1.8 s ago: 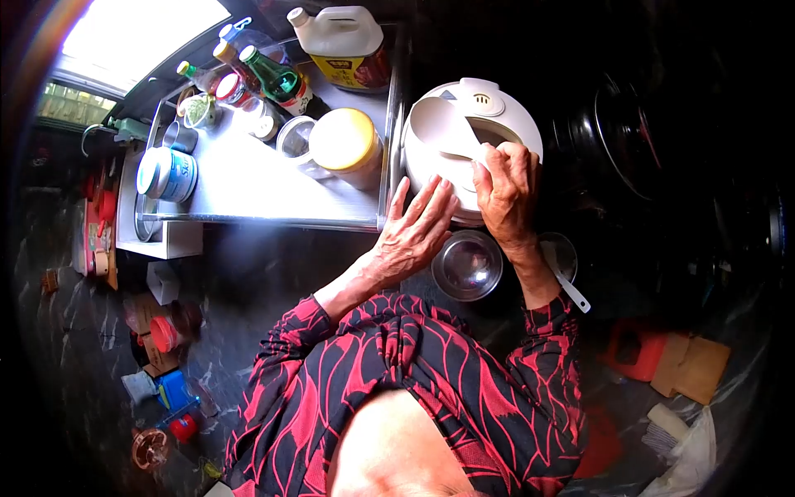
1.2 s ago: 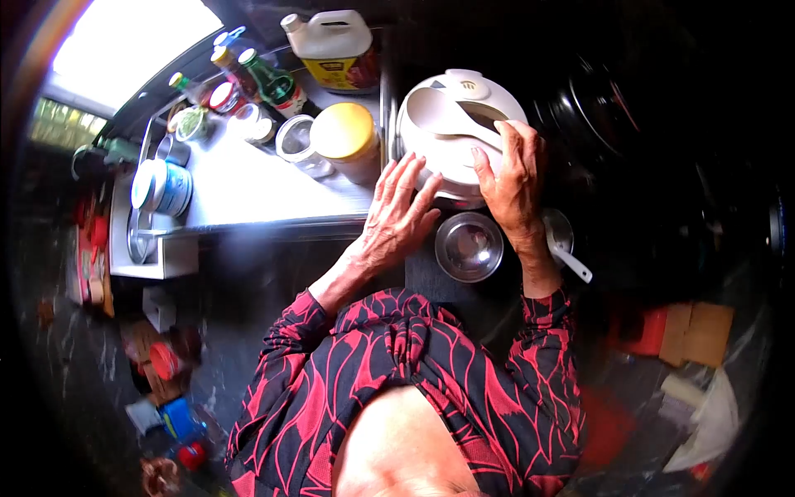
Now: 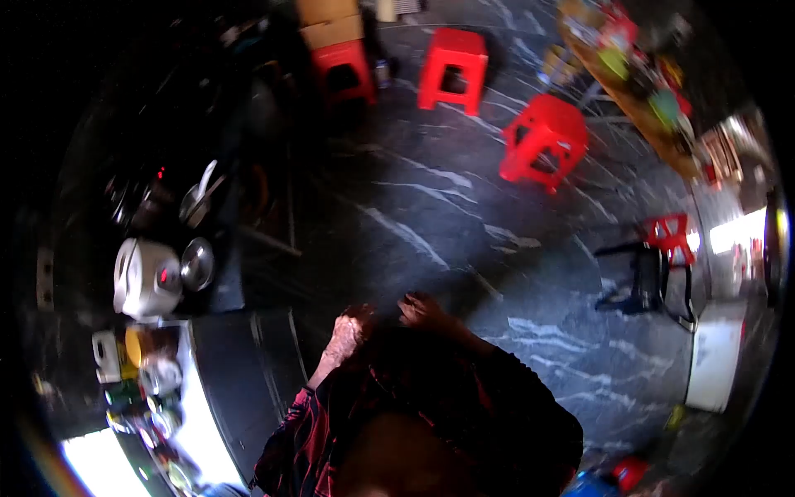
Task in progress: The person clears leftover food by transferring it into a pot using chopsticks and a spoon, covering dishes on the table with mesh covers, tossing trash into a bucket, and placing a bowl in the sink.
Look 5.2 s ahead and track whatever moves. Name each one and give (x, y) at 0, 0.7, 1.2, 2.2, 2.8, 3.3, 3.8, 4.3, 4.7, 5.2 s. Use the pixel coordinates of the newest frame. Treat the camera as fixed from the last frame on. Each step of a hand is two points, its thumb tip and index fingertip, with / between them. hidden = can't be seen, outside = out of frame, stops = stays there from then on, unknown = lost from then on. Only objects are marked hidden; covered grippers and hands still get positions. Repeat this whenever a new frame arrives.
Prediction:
left hand: (372, 321)/(375, 309) (596, 255)/(598, 249) (668, 240)/(668, 237) (696, 154)/(694, 153) (702, 138)/(697, 135) stops
right hand: (402, 316)/(405, 305) (605, 278)/(609, 272) (646, 275)/(647, 277) (702, 176)/(702, 175) (712, 149)/(709, 150) (709, 143)/(707, 143) (710, 141)/(707, 140) stops

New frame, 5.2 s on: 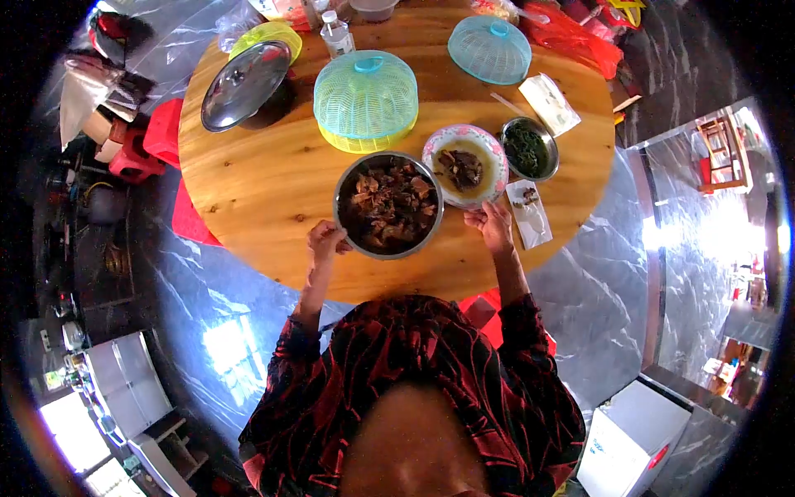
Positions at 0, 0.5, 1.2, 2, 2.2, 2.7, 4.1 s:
steel bowl of braised meat: (389, 205) (372, 206) (372, 206) (372, 206) (372, 210) (342, 211) hidden
larger blue mesh food cover: (365, 96) (365, 96) (378, 71) (376, 204) (376, 201) (347, 204) (277, 199)
left hand: (343, 230)/(342, 231) (299, 179)/(298, 180) (343, 83)/(319, 80) (320, 241)/(323, 239) (322, 240)/(326, 237) (300, 247)/(308, 241) (383, 206)/(376, 207)
right hand: (485, 201)/(478, 199) (497, 199)/(493, 200) (408, 90)/(425, 78) (423, 232)/(434, 211) (430, 213)/(421, 206) (392, 210)/(388, 205) (496, 122)/(494, 117)

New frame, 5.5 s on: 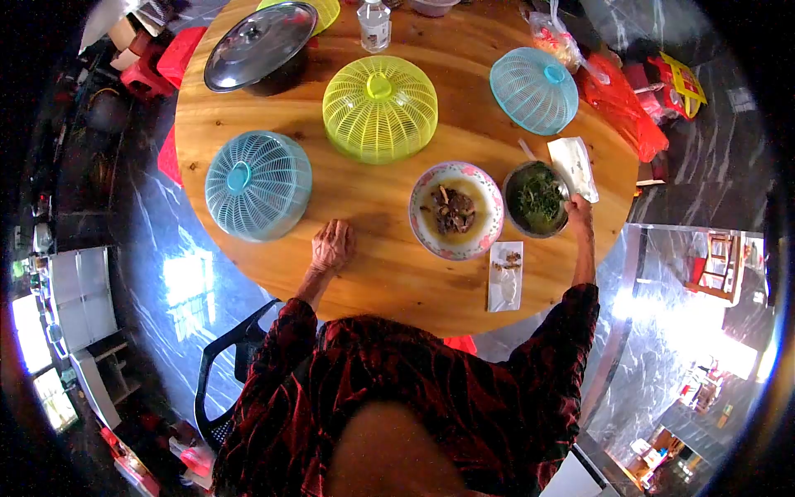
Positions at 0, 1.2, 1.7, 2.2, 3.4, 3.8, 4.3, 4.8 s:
pink floral dish: (456, 210) (456, 210) (456, 210) (456, 210) (448, 214) (407, 238) stops
smaller blue mesh food cover: (533, 91) (533, 91) (531, 88) (506, 87) (490, 126) stops
steel bowl of greens: (538, 199) (480, 135) (480, 135) (480, 135) hidden hidden hidden hidden
yellow mesh food cover: (380, 108) (380, 108) (380, 108) (380, 108) (380, 108) (377, 106) (437, 36) (596, 264)
left hand: (350, 227)/(346, 228) (349, 228)/(346, 225) (348, 227)/(345, 227) (348, 227)/(344, 226) (417, 237)/(414, 222) (366, 260)/(366, 258) (339, 246)/(338, 252) (361, 139)/(368, 138)
right hand: (566, 201)/(570, 205) (546, 138)/(552, 136) (546, 69)/(554, 59) (549, 67)/(552, 70) (527, 95)/(538, 92) (373, 80)/(389, 54) (527, 30)/(527, 18) (639, 298)/(643, 287)

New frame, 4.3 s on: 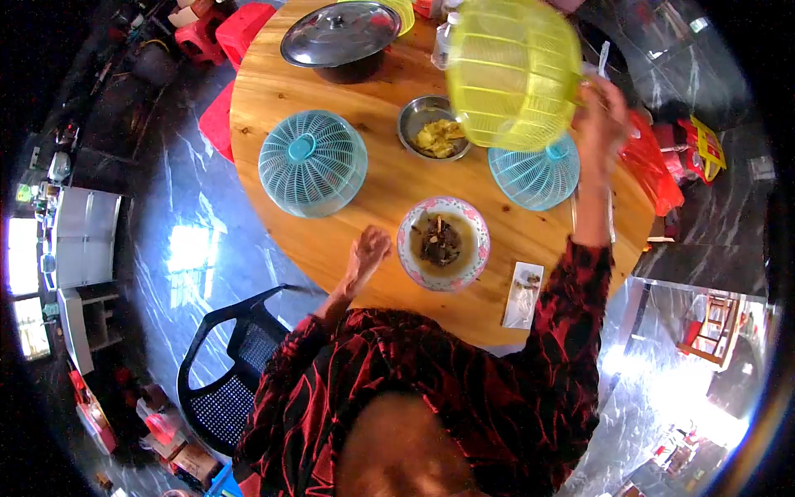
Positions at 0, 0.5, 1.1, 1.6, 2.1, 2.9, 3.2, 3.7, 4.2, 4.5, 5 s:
yellow mesh food cover: (513, 75) (605, 294) (597, 284) stops
shallow steel bowl: (434, 128) (444, 129) (461, 130) (495, 175) (493, 211) (493, 228) (492, 228) (496, 226) (502, 232) (477, 246) (400, 265)
yellow fried egg: (439, 137) (447, 137) (460, 140) (493, 186) (490, 210) (485, 218) (474, 231) (463, 234) stops
left hand: (386, 236)/(383, 242) (422, 146)/(427, 147) (423, 151)/(424, 149) (447, 188)/(452, 182) (436, 201)/(440, 193) (388, 254)/(387, 256) (390, 255)/(388, 259) (389, 254)/(389, 257) (386, 256)/(388, 257) (415, 265)/(425, 251) (351, 266)/(366, 254)
right hand: (588, 89)/(589, 79) (638, 328)/(643, 319) (625, 296)/(629, 294) (598, 255)/(604, 244) (521, 245)/(525, 229) (502, 254)/(515, 243) (504, 250)/(518, 238) (506, 251)/(523, 240) (520, 257)/(514, 254) (503, 265)/(491, 269) (615, 285)/(634, 282)

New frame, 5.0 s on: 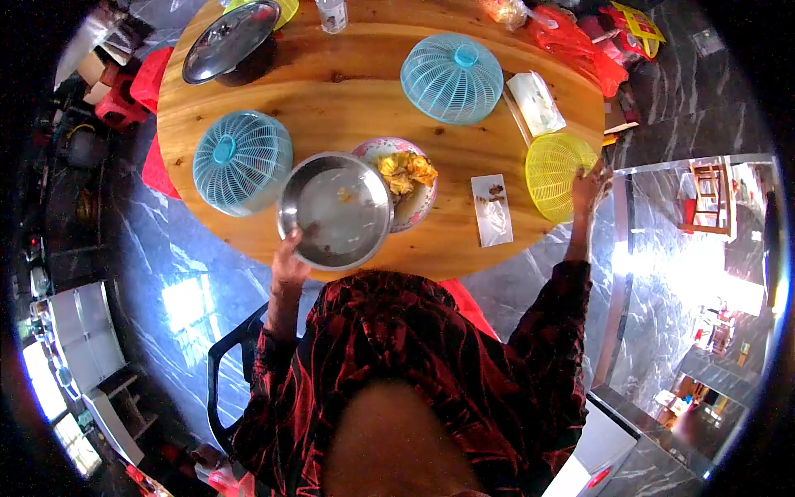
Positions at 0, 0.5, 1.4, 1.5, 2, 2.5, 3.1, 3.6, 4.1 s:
yellow mesh food cover: (562, 176) (588, 155) (383, 178) stops
shallow steel bowl: (334, 211) (287, 235) (279, 238) (285, 236) (301, 224) (304, 230) (311, 227) stops
white tissue with bone scraps: (492, 210) (492, 210) (492, 210) (492, 210) (491, 205) (492, 205) (489, 192) (485, 190) (469, 210)
left hand: (296, 234)/(308, 218) (255, 263)/(265, 244) (253, 270)/(255, 249) (270, 267)/(263, 248) (284, 253)/(278, 238) (278, 257)/(280, 242) (276, 252)/(284, 234) (274, 257)/(284, 237) (275, 260)/(284, 242)
right hand: (579, 167)/(597, 158) (606, 166)/(616, 169) (453, 191)/(483, 165) (474, 207)/(512, 187) (477, 221)/(507, 207) (488, 232)/(505, 202) (500, 208)/(498, 192) (492, 196)/(493, 173) (477, 221)/(477, 205)

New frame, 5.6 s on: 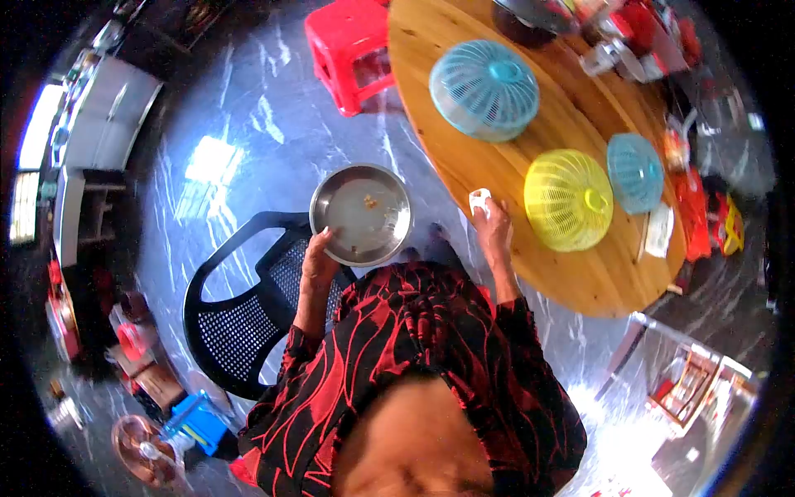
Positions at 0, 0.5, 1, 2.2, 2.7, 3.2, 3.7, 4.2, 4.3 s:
shallow steel bowl: (361, 215) (263, 135) (135, 211) (75, 251) (56, 250) (60, 249) (55, 260) (61, 267) (61, 267)
white tissue with bone scraps: (479, 201) (346, 95) (136, 148) (46, 224) (43, 220) (45, 235) (60, 242) (74, 248) (74, 248)
left hand: (325, 231)/(339, 223) (231, 159)/(246, 151) (119, 238)/(134, 221) (74, 271)/(78, 265) (55, 261)/(60, 256) (59, 257)/(63, 253) (54, 265)/(58, 265) (57, 271)/(63, 273) (57, 270)/(62, 271)
right hand: (480, 208)/(485, 203) (349, 101)/(349, 91) (139, 147)/(138, 140) (47, 219)/(45, 218) (44, 218)/(43, 216) (47, 230)/(45, 227) (61, 240)/(60, 239) (73, 247)/(75, 245) (72, 247)/(75, 246)

